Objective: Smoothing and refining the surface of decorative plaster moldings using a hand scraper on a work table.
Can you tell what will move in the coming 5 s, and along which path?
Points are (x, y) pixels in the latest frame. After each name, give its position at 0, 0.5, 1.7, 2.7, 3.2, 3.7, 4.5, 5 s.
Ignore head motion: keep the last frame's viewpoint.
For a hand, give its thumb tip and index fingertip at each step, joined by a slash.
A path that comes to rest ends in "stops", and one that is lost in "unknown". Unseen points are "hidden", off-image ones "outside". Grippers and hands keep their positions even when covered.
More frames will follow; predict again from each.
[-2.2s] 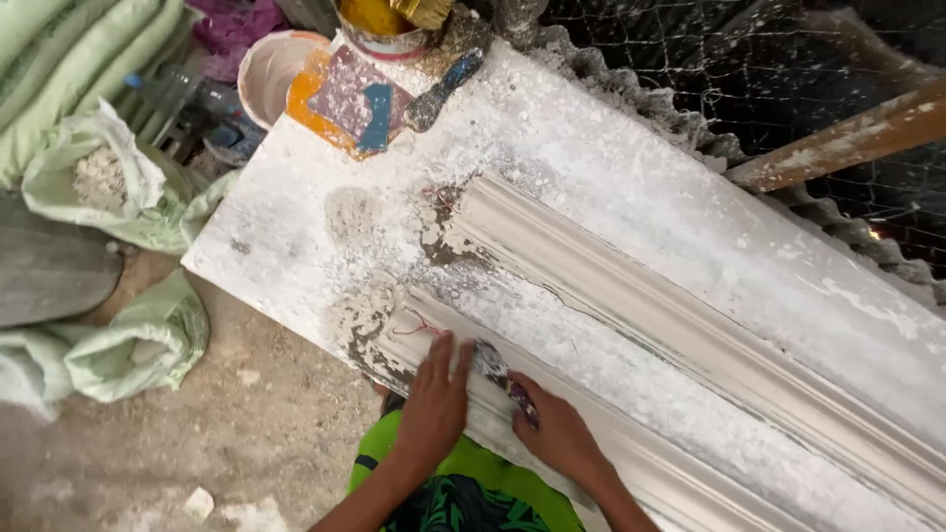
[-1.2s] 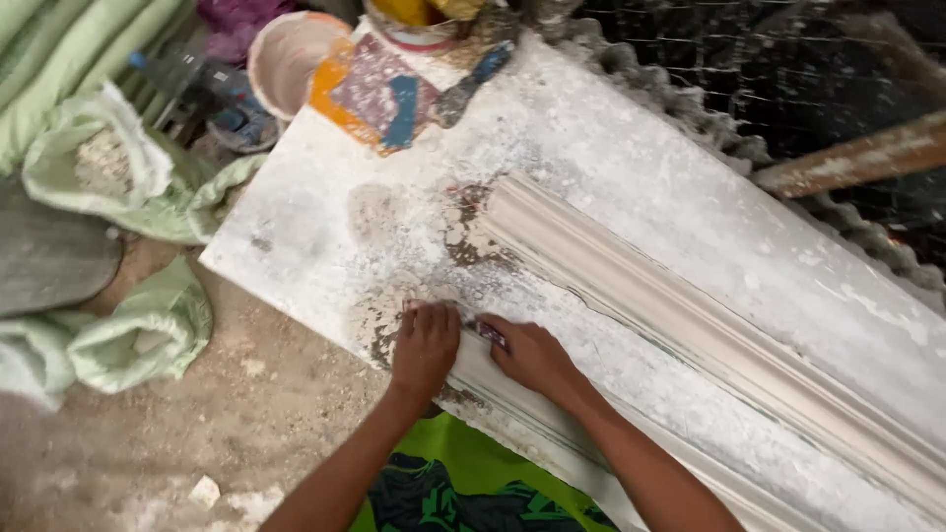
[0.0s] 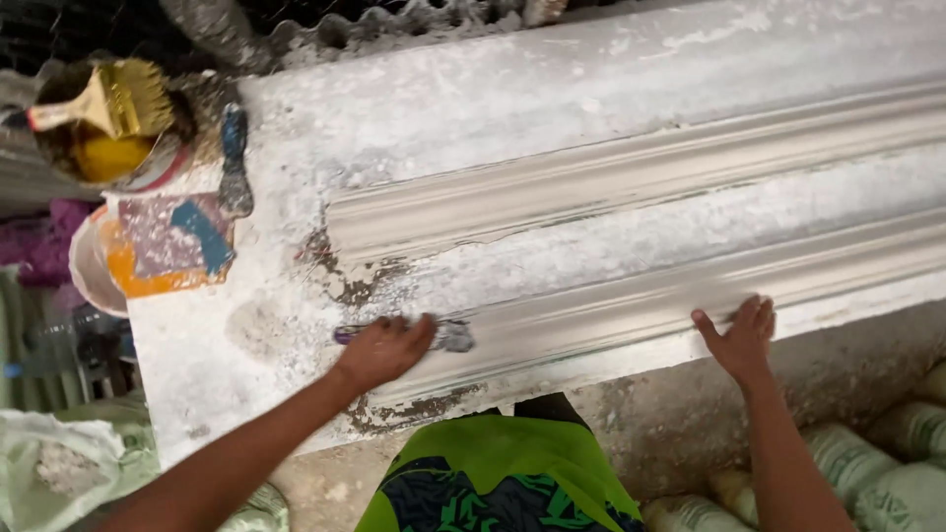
metal scraper with purple handle: (421, 335) (610, 288) outside outside outside outside outside outside
left hand: (413, 341)/(427, 328) (597, 288)/(610, 281) outside outside outside outside outside outside
right hand: (688, 319)/(755, 299) (685, 313)/(749, 295) outside outside outside outside outside outside

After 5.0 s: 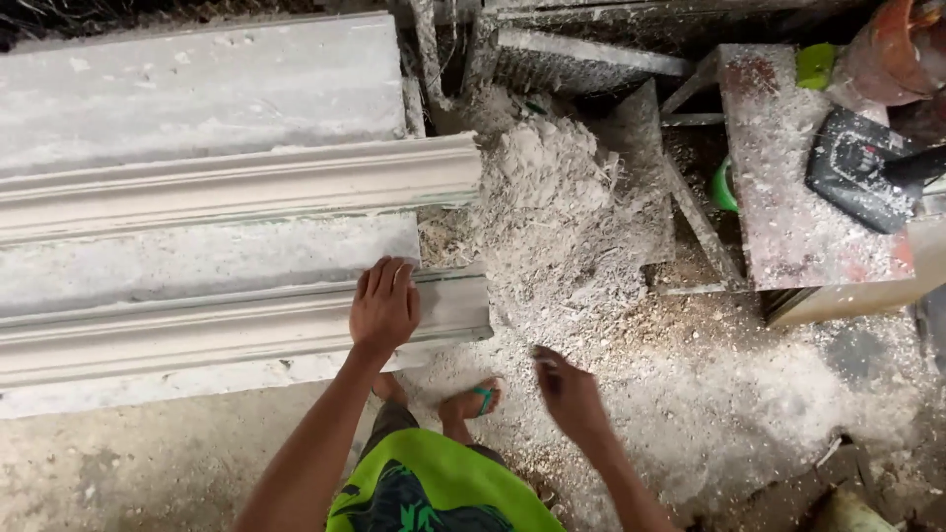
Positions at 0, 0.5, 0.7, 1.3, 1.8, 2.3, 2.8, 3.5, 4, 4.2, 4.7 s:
metal scraper with purple handle: (532, 352) (517, 305) (540, 259) (512, 203) (520, 202) (520, 168) (485, 139) (523, 288) (316, 351) (252, 380) (256, 361)
left hand: (412, 283)/(412, 266) (392, 216)/(369, 179) (381, 175)/(360, 147) (381, 168)/(364, 146) (383, 163)/(366, 143) (382, 171)/(365, 149) (386, 175)/(370, 152) (379, 178)/(363, 154) (312, 405)/(321, 378) (231, 420)/(241, 385) (224, 394)/(245, 381)
right hand: (535, 371)/(532, 353) (519, 326)/(520, 315) (543, 279)/(543, 267) (505, 215)/(507, 204) (527, 220)/(524, 210) (521, 181)/(521, 176) (488, 159)/(484, 155) (523, 301)/(525, 302) (357, 449)/(358, 400) (450, 386)/(448, 375) (472, 338)/(467, 328)

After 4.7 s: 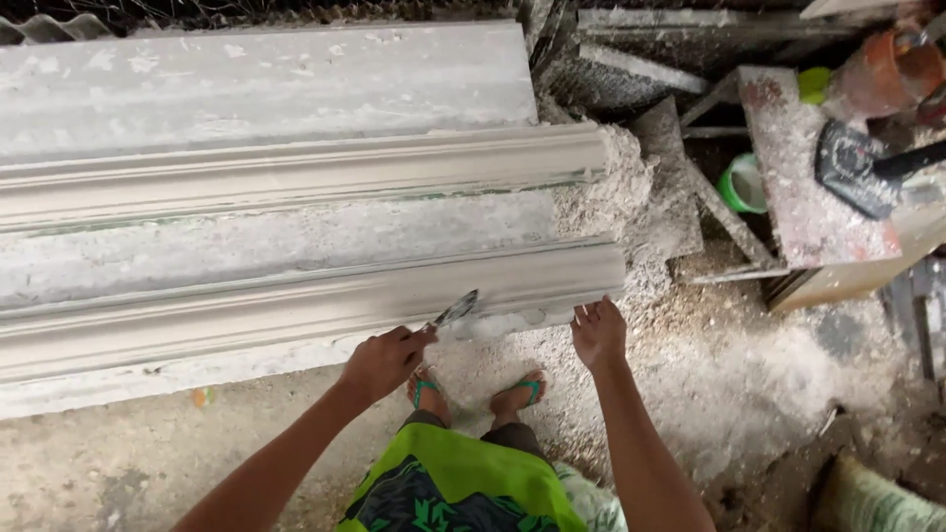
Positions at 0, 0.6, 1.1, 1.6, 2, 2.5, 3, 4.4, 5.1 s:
metal scraper with purple handle: (439, 321) (442, 320) (503, 315) (572, 302) (601, 295) (597, 296) (483, 358) (470, 322) (363, 345)
left hand: (414, 351)/(429, 340) (422, 348)/(433, 337) (481, 339)/(486, 331) (548, 331)/(556, 318) (576, 321)/(586, 312) (574, 330)/(587, 321) (506, 383)/(475, 354) (495, 329)/(466, 325) (392, 347)/(360, 343)
right hand: (607, 298)/(593, 293) (614, 305)/(597, 299) (616, 309)/(596, 303) (616, 309)/(594, 298) (617, 306)/(596, 298) (652, 303)/(631, 307) (630, 249)/(630, 230) (509, 303)/(489, 285) (503, 307)/(484, 288)

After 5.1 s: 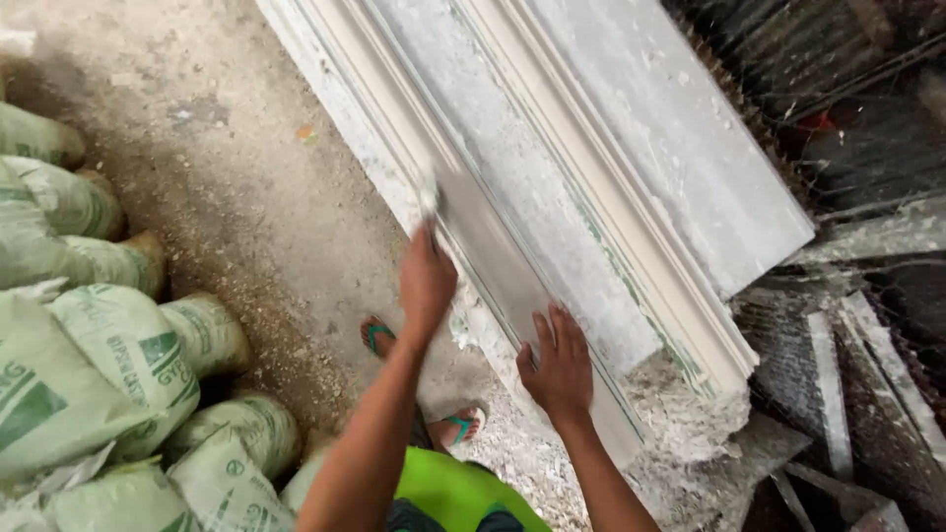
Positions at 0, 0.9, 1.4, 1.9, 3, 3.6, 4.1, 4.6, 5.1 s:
metal scraper with purple handle: (430, 219) (333, 64) (298, 4) outside outside outside outside outside outside
left hand: (440, 247)/(431, 216) (345, 105)/(341, 79) (309, 47)/(302, 15) (288, 7)/outside outside outside outside outside outside
right hand: (526, 341)/(537, 312) (393, 139)/(387, 101) (388, 128)/(388, 94) (391, 121)/(392, 87) outside outside outside outside outside

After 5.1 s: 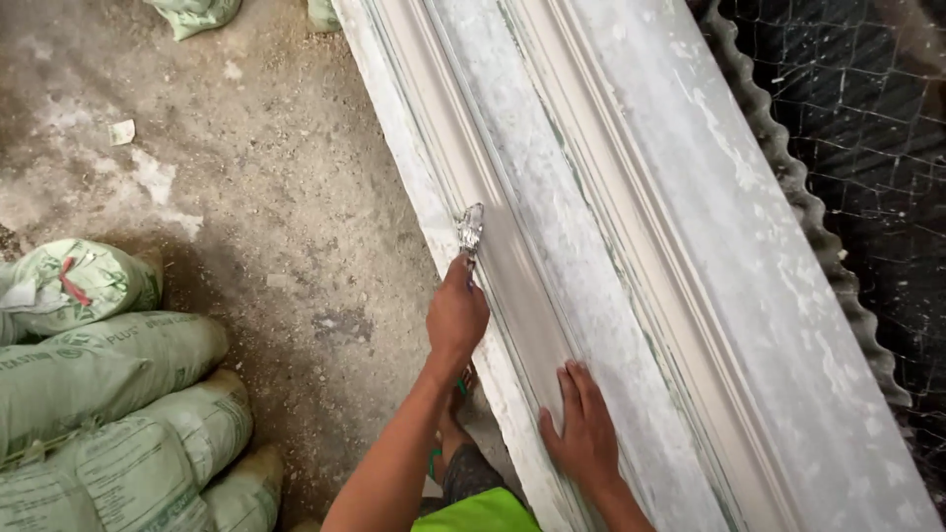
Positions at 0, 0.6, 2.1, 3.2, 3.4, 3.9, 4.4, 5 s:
metal scraper with purple handle: (469, 245) (457, 201) (383, 24) outside outside outside outside outside
left hand: (469, 292)/(467, 256) (458, 245)/(453, 216) (387, 72)/(384, 54) outside outside outside outside outside
right hand: (545, 406)/(562, 366) (474, 207)/(484, 167) (431, 74)/(431, 46) (419, 59)/(424, 42) outside outside outside outside

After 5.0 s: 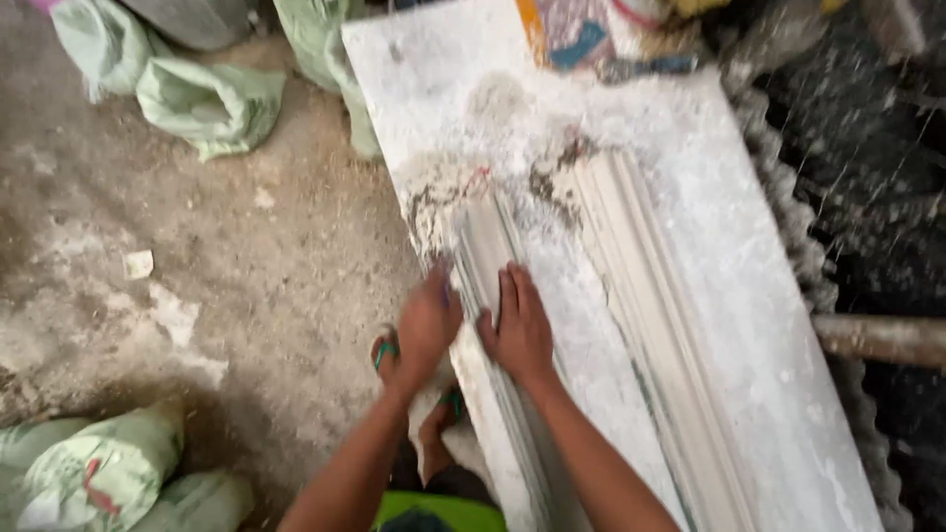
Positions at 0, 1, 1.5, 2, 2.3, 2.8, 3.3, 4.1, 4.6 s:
metal scraper with purple handle: (446, 263) (440, 213) (525, 147) (547, 164) (568, 163) (574, 165) (581, 166) (594, 161) (585, 152)
left hand: (455, 304)/(447, 277) (439, 248)/(435, 241) (496, 162)/(520, 150) (510, 184)/(544, 161) (528, 179)/(557, 158) (548, 165)/(562, 158) (543, 162)/(558, 161) (561, 170)/(569, 167) (560, 170)/(573, 151)
right hand: (485, 311)/(500, 271) (494, 298)/(505, 264) (577, 137)/(577, 160) (628, 152)/(601, 159) (634, 151)/(619, 162) (631, 169)/(629, 163) (631, 163)/(633, 172) (633, 164)/(621, 180) (621, 162)/(621, 187)

